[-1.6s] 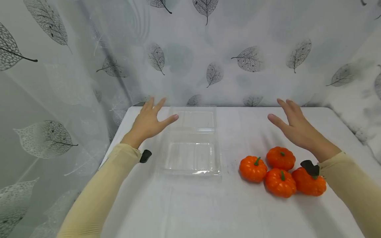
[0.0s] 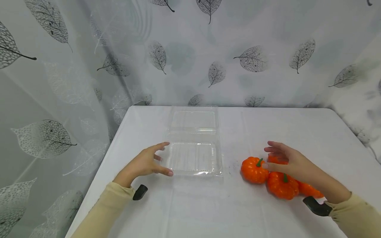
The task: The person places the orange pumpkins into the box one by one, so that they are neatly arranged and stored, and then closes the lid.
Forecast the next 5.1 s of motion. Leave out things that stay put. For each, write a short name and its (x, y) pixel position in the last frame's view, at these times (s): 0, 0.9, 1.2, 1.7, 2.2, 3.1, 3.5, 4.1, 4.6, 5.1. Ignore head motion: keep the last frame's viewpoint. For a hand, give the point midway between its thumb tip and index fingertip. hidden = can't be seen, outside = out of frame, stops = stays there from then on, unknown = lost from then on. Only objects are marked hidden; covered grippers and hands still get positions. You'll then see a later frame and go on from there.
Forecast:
small orange pumpkin: (255, 170) (255, 170) (253, 171) (246, 169) (224, 159) (183, 132) (180, 134) (178, 142) (180, 147) (179, 146)
right hand: (267, 153) (260, 173) (256, 173) (245, 170) (228, 153) (191, 127) (187, 129) (184, 137) (185, 142) (184, 141)

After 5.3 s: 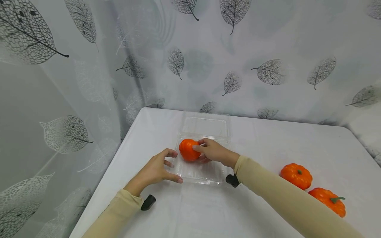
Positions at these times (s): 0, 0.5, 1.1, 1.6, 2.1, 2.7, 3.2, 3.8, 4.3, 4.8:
small orange pumpkin: (297, 206) (297, 206) (297, 206) (297, 206) (297, 206) (297, 206) (297, 206) (297, 201) (286, 202) (273, 205)
right hand: (196, 146) (198, 147) (216, 146) (247, 151) (289, 165) (311, 184) (307, 201) (304, 209) (291, 207) (276, 207)

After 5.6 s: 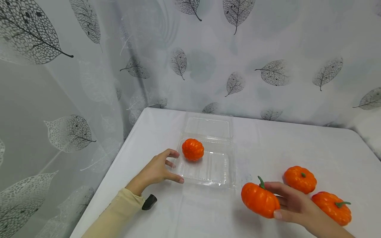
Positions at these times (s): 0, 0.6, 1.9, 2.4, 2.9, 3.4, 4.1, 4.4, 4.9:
small orange pumpkin: (260, 200) (240, 172) (218, 147) (217, 153) (217, 157) stops
right hand: (271, 194) (250, 171) (227, 144) (224, 150) (224, 153) (226, 153) (227, 153) (231, 152) (251, 162)

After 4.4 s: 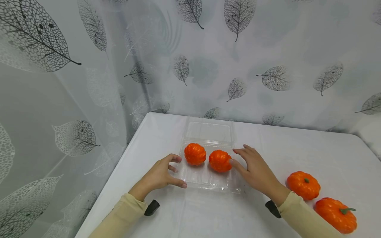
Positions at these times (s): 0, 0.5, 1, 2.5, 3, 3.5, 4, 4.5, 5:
small orange pumpkin: (336, 216) (336, 216) (336, 216) hidden hidden (308, 221) (284, 207) (259, 196) (235, 183)
right hand: (233, 156) (253, 166) (295, 175) unknown

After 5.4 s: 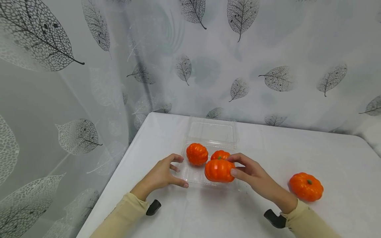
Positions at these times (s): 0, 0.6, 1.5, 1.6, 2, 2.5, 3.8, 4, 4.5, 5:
small orange pumpkin: (220, 171) (201, 170) (195, 173) (195, 173) (194, 173) stops
right hand: (230, 165) (207, 165) (199, 169) (199, 169) (199, 171) (197, 173) (236, 183) (255, 189) (303, 178) (310, 177)

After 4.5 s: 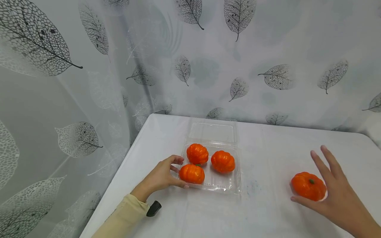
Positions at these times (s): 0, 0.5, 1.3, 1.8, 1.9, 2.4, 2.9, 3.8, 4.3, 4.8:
small orange pumpkin: (308, 186) (308, 186) (307, 187) (296, 186) (292, 186) (276, 185) (262, 182) (229, 173) (224, 176) (222, 177)
right hand: (304, 178) (312, 176) (310, 189) (301, 186) (299, 185) (284, 187) (272, 182) (239, 171) (233, 173) (230, 175)

